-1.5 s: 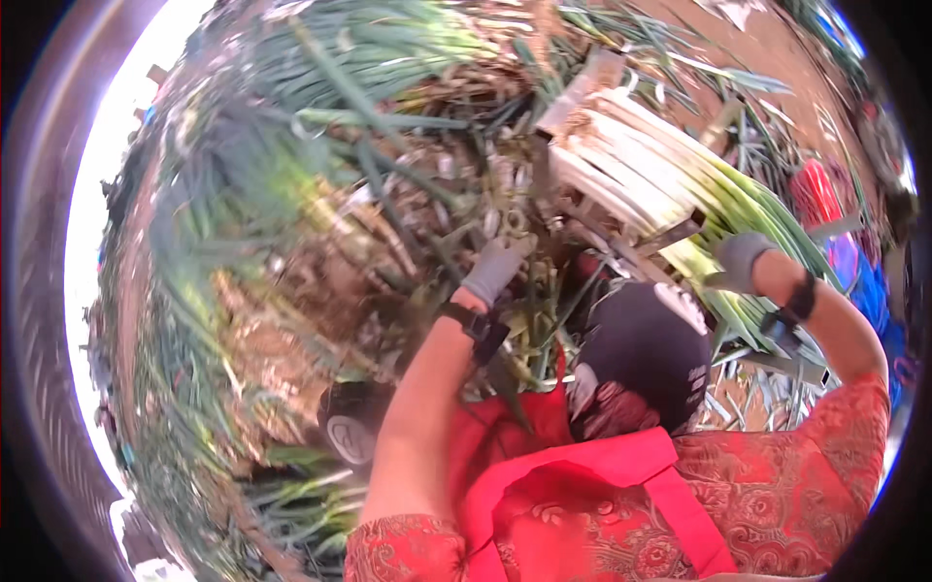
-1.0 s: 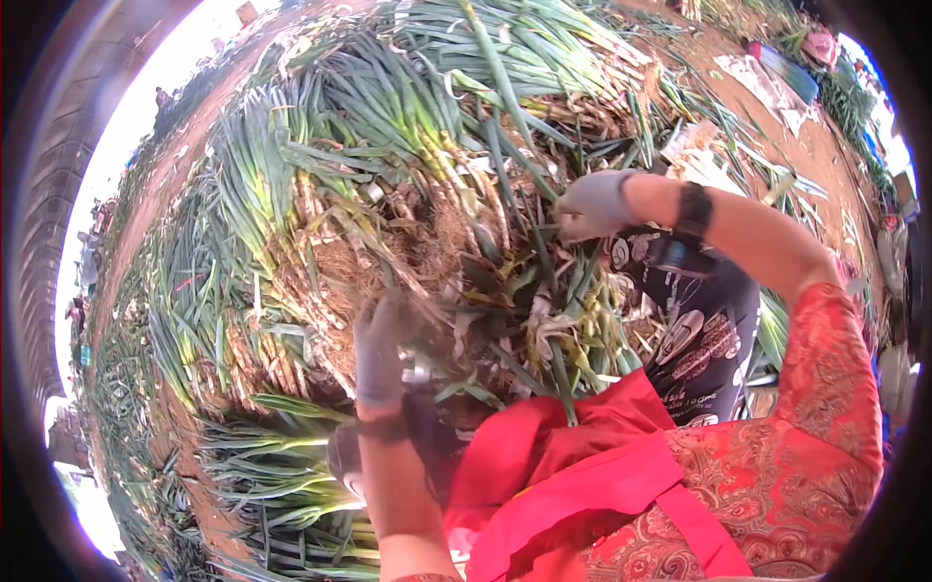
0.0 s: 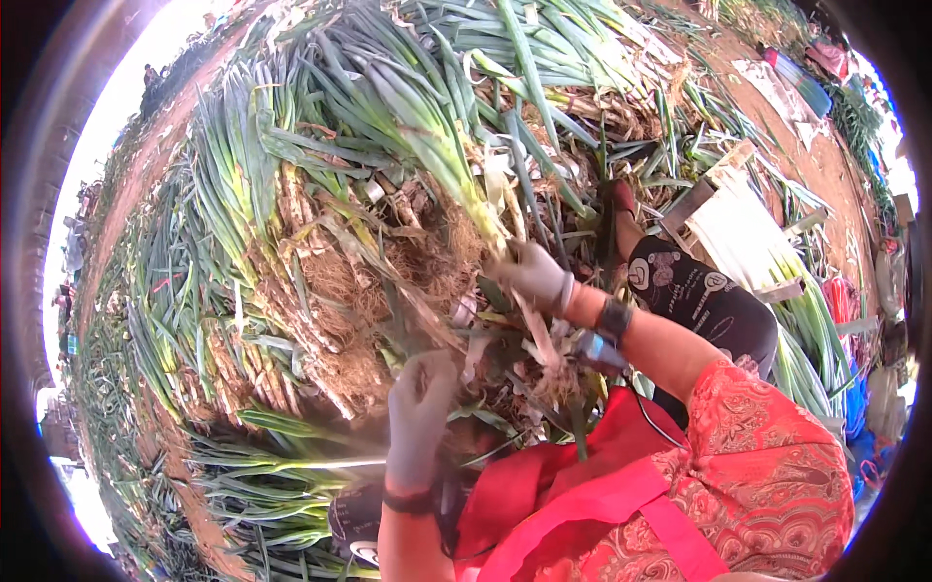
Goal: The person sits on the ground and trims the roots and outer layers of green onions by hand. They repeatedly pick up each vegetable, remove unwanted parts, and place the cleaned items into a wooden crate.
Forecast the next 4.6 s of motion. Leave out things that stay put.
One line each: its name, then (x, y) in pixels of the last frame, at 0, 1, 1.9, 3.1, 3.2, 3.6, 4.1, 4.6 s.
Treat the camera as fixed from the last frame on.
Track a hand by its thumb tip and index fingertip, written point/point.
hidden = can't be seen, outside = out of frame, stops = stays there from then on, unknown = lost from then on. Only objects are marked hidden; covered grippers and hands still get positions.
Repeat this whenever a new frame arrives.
green onion: (473, 204) (600, 348) (436, 383) (490, 331) (498, 334) (427, 399) (419, 427) (421, 436)
left hand: (443, 364)/(447, 358) (571, 451)/(565, 457) (414, 385)/(417, 377) (510, 435)/(512, 417) (504, 450)/(509, 433) (354, 391)/(390, 340) (364, 434)/(399, 367) (346, 447)/(390, 376)
right hand: (486, 266)/(493, 264) (597, 340)/(579, 344) (619, 352)/(629, 332) (543, 338)/(512, 343) (561, 341)/(535, 350) (533, 404)/(523, 393) (497, 409)/(476, 405) (486, 433)/(473, 430)

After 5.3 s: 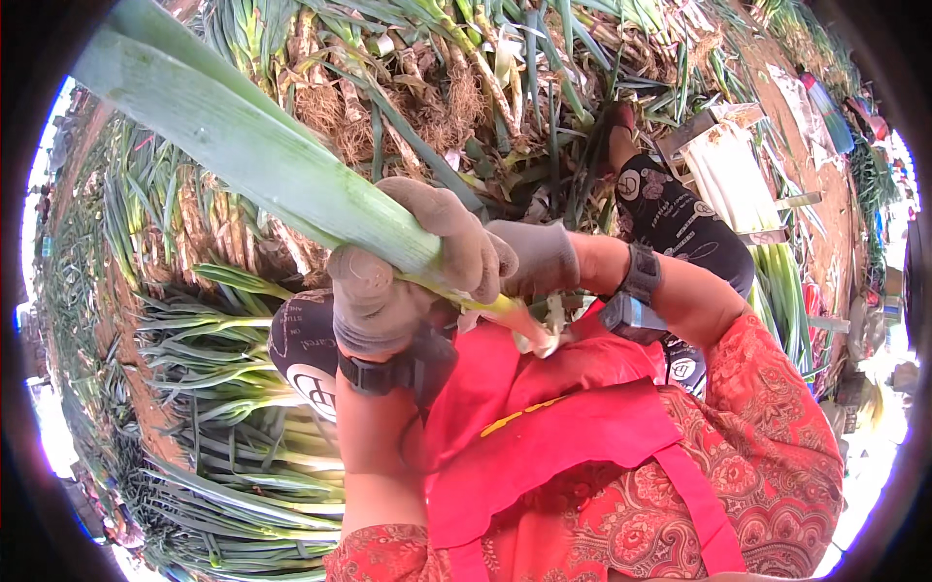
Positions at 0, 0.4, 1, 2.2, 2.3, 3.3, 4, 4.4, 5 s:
green onion: (393, 244) (370, 233) (312, 212) (336, 223) (339, 223) (249, 195) (231, 176) (241, 175) (275, 219)
left hand: (316, 280)/(438, 208) (292, 231)/(380, 152) (239, 203)/(278, 139) (251, 186)/(305, 167) (254, 183)/(308, 166) (120, 224)/(148, 203) (198, 159)/(236, 124) (207, 154)/(242, 123) (163, 195)/(184, 195)
right hand: (470, 304)/(461, 298) (540, 250)/(545, 243) (431, 219)/(431, 193) (511, 321)/(529, 283) (516, 326)/(535, 288) (617, 290)/(619, 256) (417, 204)/(426, 190) (420, 217)/(428, 202) (610, 164)/(608, 173)

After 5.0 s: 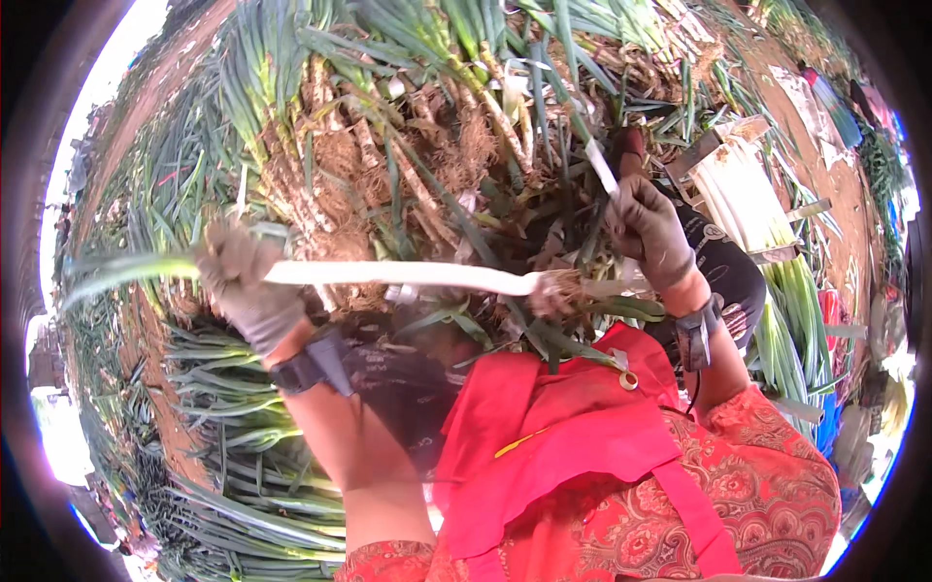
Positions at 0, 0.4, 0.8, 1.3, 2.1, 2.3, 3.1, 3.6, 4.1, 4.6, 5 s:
green onion: (299, 272) (310, 264) (313, 225) (325, 218) (409, 236) (388, 235) (355, 226) (353, 201) (310, 251) (385, 228) (395, 231)
green onion: hidden (480, 84) (469, 79) (468, 136) (461, 225) (442, 219) (412, 196) (422, 159) (502, 156) (461, 238) (476, 247)
left hand: (190, 249)/(210, 250) (213, 237)/(242, 232) (272, 194)/(306, 192) (348, 179)/(360, 157) (469, 232)/(474, 193) (450, 225)/(447, 200) (408, 191)/(391, 173) (402, 170)/(387, 167) (340, 223)/(343, 206) (449, 209)/(444, 204) (461, 220)/(451, 207)
right hand: (614, 202)/(613, 210) (549, 158)/(553, 157) (467, 107)/(478, 107) (518, 226)/(508, 223) (518, 308)/(514, 329) (551, 313)/(560, 314) (492, 253)/(479, 240) (459, 207)/(463, 209) (577, 210)/(547, 235) (574, 275)/(553, 288) (549, 283)/(538, 279)

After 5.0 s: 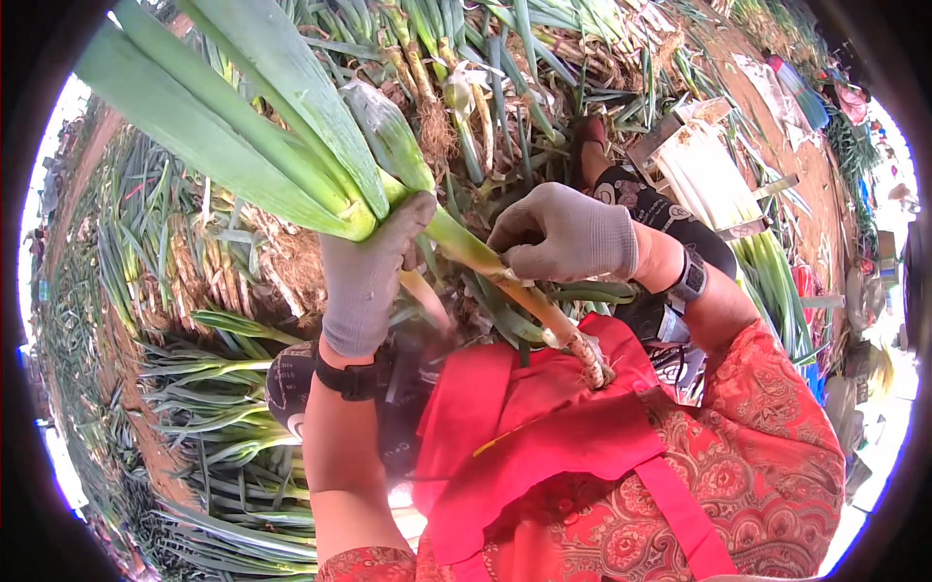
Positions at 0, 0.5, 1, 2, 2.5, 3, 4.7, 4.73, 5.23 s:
green onion: (357, 218) (347, 232) (354, 234) (356, 228) (311, 193) (285, 210) (239, 262) (242, 259) (312, 171)
green onion: (437, 227) (427, 238) (424, 249) (444, 234) (396, 200) (327, 242) (244, 232) (246, 228) (309, 142)
left hand: (422, 205)/(412, 193) (395, 221)/(406, 218) (407, 241)/(406, 207) (411, 215)/(416, 202) (345, 149)/(351, 127) (208, 184)/(214, 169) (175, 256)/(181, 248) (178, 250)/(184, 243) (259, 164)/(273, 139)
right hand: (514, 264)/(504, 262) (545, 266)/(531, 266) (553, 284)/(540, 266) (558, 286)/(561, 283) (476, 233)/(440, 291) (534, 292)/(524, 363) (626, 256)/(619, 232) (614, 268)/(605, 238) (416, 254)/(398, 199)

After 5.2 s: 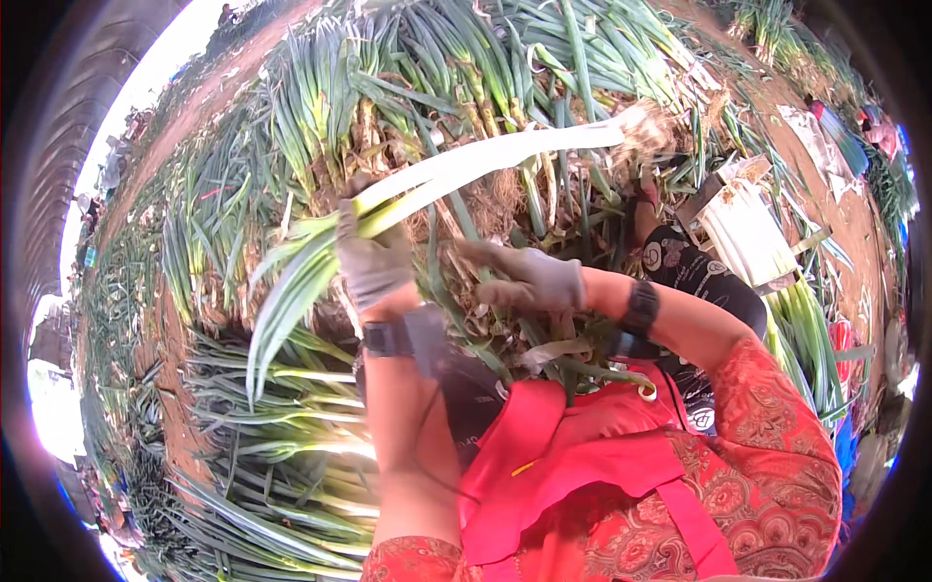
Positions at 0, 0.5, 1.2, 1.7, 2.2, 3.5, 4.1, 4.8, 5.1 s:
green onion: (393, 212) (684, 42) (845, 266) (759, 296) (758, 276) hidden hidden hidden hidden
green onion: (393, 188) (699, 28) (847, 262) (764, 290) (763, 271) hidden hidden hidden hidden
green onion: hidden hidden hidden hidden hidden (490, 165) (508, 234) (532, 266) (483, 228)
left hand: (350, 199)/(363, 180) (548, 231)/(552, 218) (599, 221)/(602, 221) (570, 227)/(568, 227) (565, 221)/(561, 219) (471, 245)/(471, 241) (509, 230)/(506, 228) (558, 283)/(550, 260) (505, 249)/(496, 227)
right hand: (480, 292)/(467, 245) (714, 24)/(666, 17) (849, 283)/(852, 273) (750, 312)/(757, 300) (762, 295)/(765, 281) (524, 252)/(519, 250) (576, 352)/(588, 330) (577, 283)/(578, 280) (604, 281)/(606, 269)

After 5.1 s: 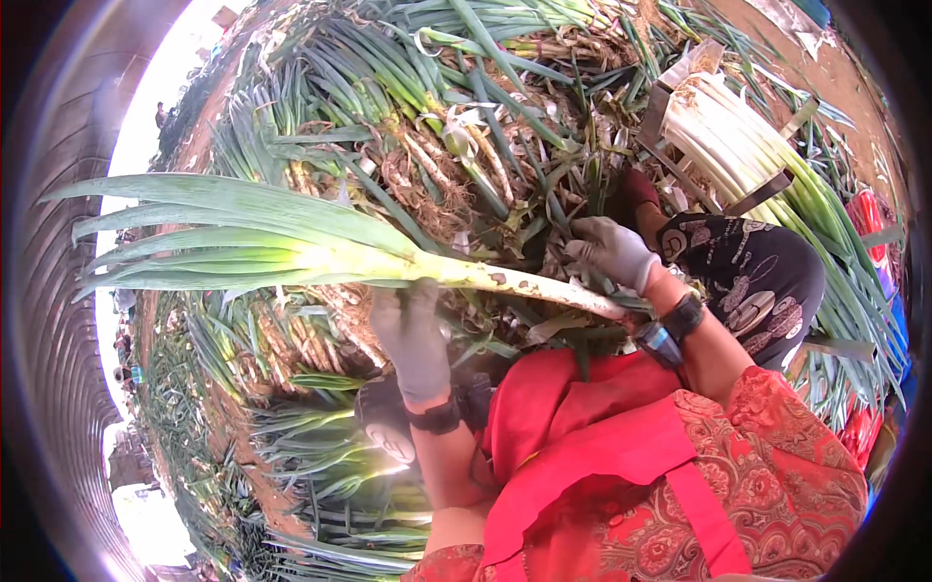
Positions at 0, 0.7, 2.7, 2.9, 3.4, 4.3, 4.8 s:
green onion: (400, 265) (456, 176) (422, 210) (409, 249) (370, 337) (288, 293) (778, 61)
left hand: (425, 278)/(415, 255) (477, 209)/(465, 209) (417, 195)/(433, 174) (407, 212)/(414, 190) (290, 310)/(304, 311) (229, 263)/(241, 279) (750, 99)/(745, 48)
right hand: (573, 250)/(578, 231) (551, 255)/(551, 234) (565, 285)/(545, 252) (563, 262)/(546, 238) (533, 354)/(545, 388) (661, 362)/(662, 333) unknown

